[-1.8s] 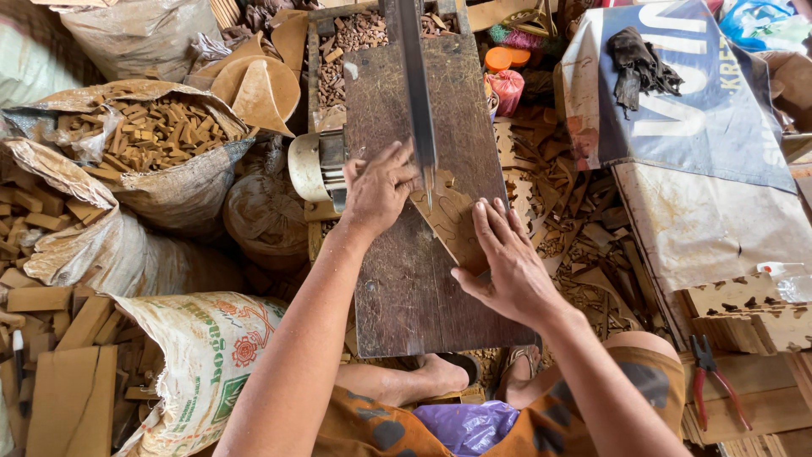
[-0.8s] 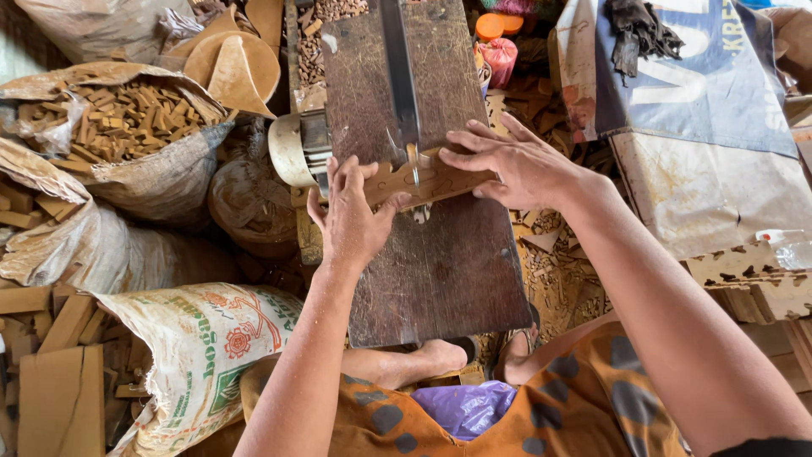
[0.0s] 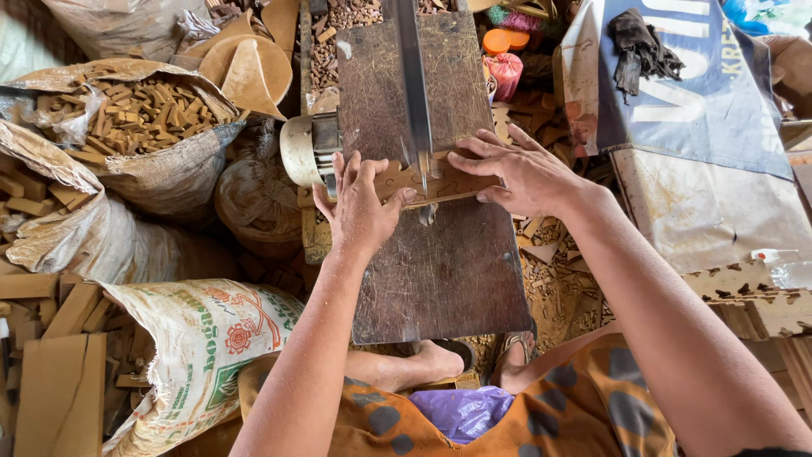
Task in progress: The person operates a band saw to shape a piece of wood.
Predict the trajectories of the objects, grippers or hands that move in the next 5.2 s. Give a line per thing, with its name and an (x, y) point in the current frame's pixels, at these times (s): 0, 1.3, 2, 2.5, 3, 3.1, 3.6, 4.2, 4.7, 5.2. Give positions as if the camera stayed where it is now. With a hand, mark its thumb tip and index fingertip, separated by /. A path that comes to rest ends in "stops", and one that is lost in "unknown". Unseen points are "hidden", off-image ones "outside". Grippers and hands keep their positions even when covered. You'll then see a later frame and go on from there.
flat wooden piece with traced pattern: (434, 182) hidden (435, 249) (435, 237) (436, 235) (436, 233) (431, 233) (432, 229) (428, 221) (417, 209)
left hand: (412, 189)/(387, 168) (249, 430)/(247, 412) (430, 307)/(400, 264) (432, 298)/(401, 258) (430, 295)/(400, 255) (429, 294)/(400, 254) (428, 291)/(396, 249) (428, 293)/(399, 249) (391, 263)/(376, 221) (384, 188)/(374, 166)

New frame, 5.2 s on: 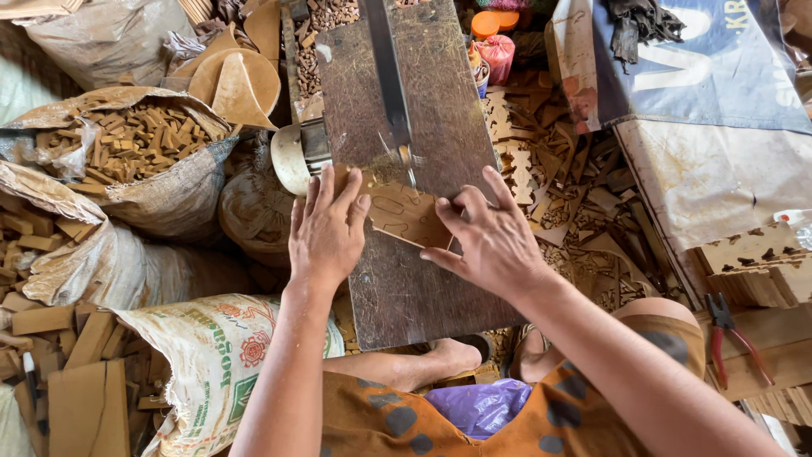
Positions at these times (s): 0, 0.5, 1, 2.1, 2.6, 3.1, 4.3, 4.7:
flat wooden piece with traced pattern: (403, 211) (400, 203) (398, 207) (415, 227) (425, 226) (436, 222) (445, 217) (431, 211)
left hand: (367, 193)/(357, 172) (371, 180)/(366, 152) (361, 197)/(354, 170) (381, 293)/(378, 273) (421, 302)/(410, 275) (456, 293)/(441, 279) (381, 180)/(369, 171) (388, 177)/(382, 168)
right hand: (423, 253)/(439, 209) (407, 248)/(436, 208) (420, 245)/(437, 200) (424, 182)/(418, 166) (408, 182)/(408, 167) (421, 179)/(401, 168) (414, 169)/(410, 118) (426, 205)/(446, 160)

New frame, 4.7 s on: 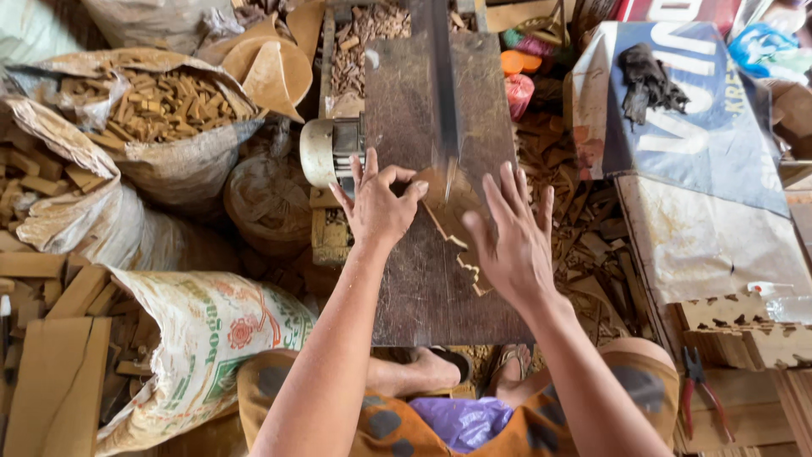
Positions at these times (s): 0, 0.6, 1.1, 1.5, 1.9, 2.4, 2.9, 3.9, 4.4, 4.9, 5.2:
flat wooden piece with traced pattern: (458, 220) (458, 207) (459, 199) (464, 202) (464, 201) (460, 200) (461, 199) (445, 189) (441, 187) (441, 184) (436, 170)
left hand: (421, 181)/(415, 171) (423, 179)/(417, 169) (426, 173)/(414, 165) (429, 168)/(417, 158) (429, 164)/(422, 153) (437, 162)/(430, 143) (443, 170)/(435, 151) (437, 198)/(411, 158) (432, 193)/(406, 162) (432, 193)/(406, 160) (425, 188)/(405, 149)
right hand: (459, 212)/(480, 174) (452, 245)/(479, 189) (458, 250)/(479, 182) (458, 239)/(481, 184) (451, 236)/(484, 187) (433, 237)/(485, 199) (443, 235)/(484, 193) (466, 213)/(460, 172) (465, 209)/(458, 169) (464, 207)/(455, 164) (461, 194)/(457, 158)

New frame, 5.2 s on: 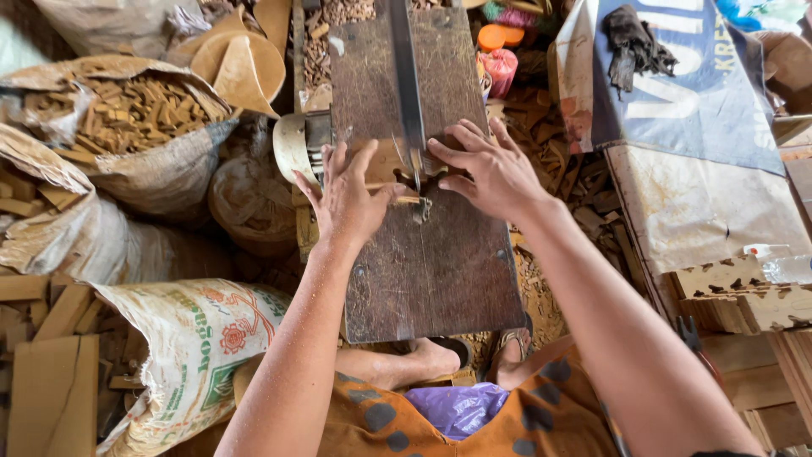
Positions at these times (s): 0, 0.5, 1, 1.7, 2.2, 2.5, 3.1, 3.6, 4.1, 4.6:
flat wooden piece with traced pattern: (409, 161) (470, 167) (492, 273) (418, 233) (422, 223) (423, 221) stops
small wood offcut: (407, 198) (364, 228) hidden hidden hidden hidden hidden hidden hidden hidden
left hand: (397, 181)/(375, 142) (365, 239)/(354, 226) outside/(210, 439) (409, 265)/(380, 209) (411, 254)/(384, 199) (411, 252)/(382, 200) (412, 249)/(383, 198) (410, 248)/(384, 195) (408, 244)/(383, 191) (410, 271)/(391, 209)
right hand: (435, 184)/(430, 147) (492, 211)/(502, 169) (528, 304)/(519, 259) (456, 258)/(450, 217) (458, 245)/(449, 205) (457, 245)/(448, 204) (457, 241)/(448, 202) (454, 241)/(445, 201) (454, 239)/(445, 199) (462, 221)/(446, 187)

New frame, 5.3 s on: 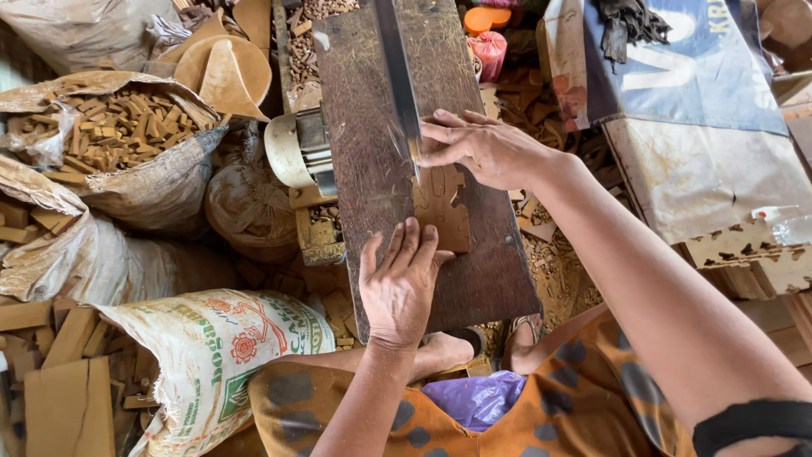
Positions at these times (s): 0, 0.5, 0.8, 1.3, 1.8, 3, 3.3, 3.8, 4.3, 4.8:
flat wooden piece with traced pattern: (440, 197) (440, 189) (440, 181) (437, 181) (432, 182) (431, 175) (429, 171) (418, 163) (415, 167) (409, 174)
left hand: (454, 252)/(433, 229) (449, 247)/(432, 226) (443, 246)/(430, 223) (430, 245)/(423, 221) (418, 239)/(412, 215) (436, 234)/(422, 210) (448, 229)/(426, 209) (428, 222)/(416, 220) (363, 183)/(395, 151) (377, 188)/(371, 180)
right hand: (454, 155)/(415, 157) (458, 163)/(413, 155) (442, 170)/(420, 153) (436, 181)/(423, 149) (436, 186)/(428, 151) (426, 177)/(415, 142) (428, 174)/(422, 148) (427, 224)/(437, 206) (420, 229)/(438, 193) (446, 210)/(437, 175)

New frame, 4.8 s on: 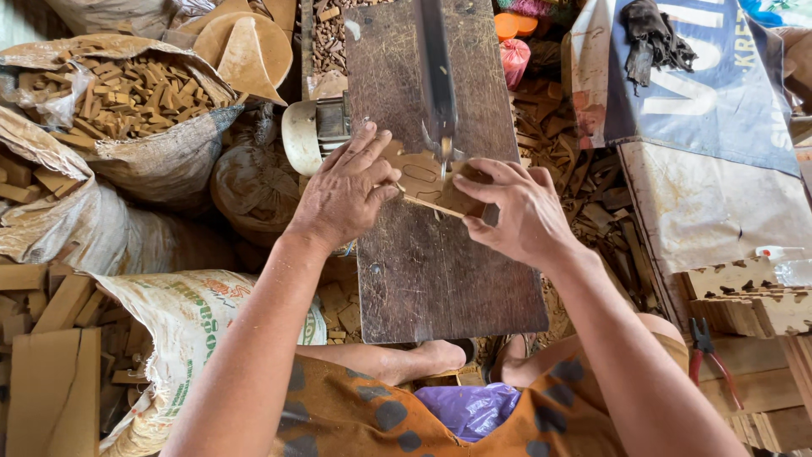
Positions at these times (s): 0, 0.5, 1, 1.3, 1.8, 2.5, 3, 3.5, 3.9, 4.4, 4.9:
flat wooden piece with traced pattern: (434, 179) (431, 186) (422, 190) (421, 193) (426, 196) (434, 181) (439, 170) (441, 165) (445, 151) (519, 201) (481, 294)
small wood offcut: hidden hidden hidden hidden hidden hidden hidden hidden (435, 176) (378, 203) hidden
left hand: (400, 190)/(393, 181) (398, 206)/(384, 201) (407, 225)/(394, 211) (416, 229)/(397, 219) (431, 239)/(408, 230) (405, 203)/(395, 196) (435, 176)/(413, 163) (435, 175)/(412, 163) (438, 168)/(411, 146) (383, 210)/(377, 197) outside
right hand: (468, 221)/(462, 184) (479, 205)/(458, 177) (471, 192)/(450, 174) (469, 185)/(444, 169) (472, 176)/(445, 170) (476, 201)/(466, 176) (471, 220)/(472, 183) (472, 219)/(470, 181) (473, 201)/(471, 166) (548, 268)/(572, 233) (534, 341)/(542, 304)

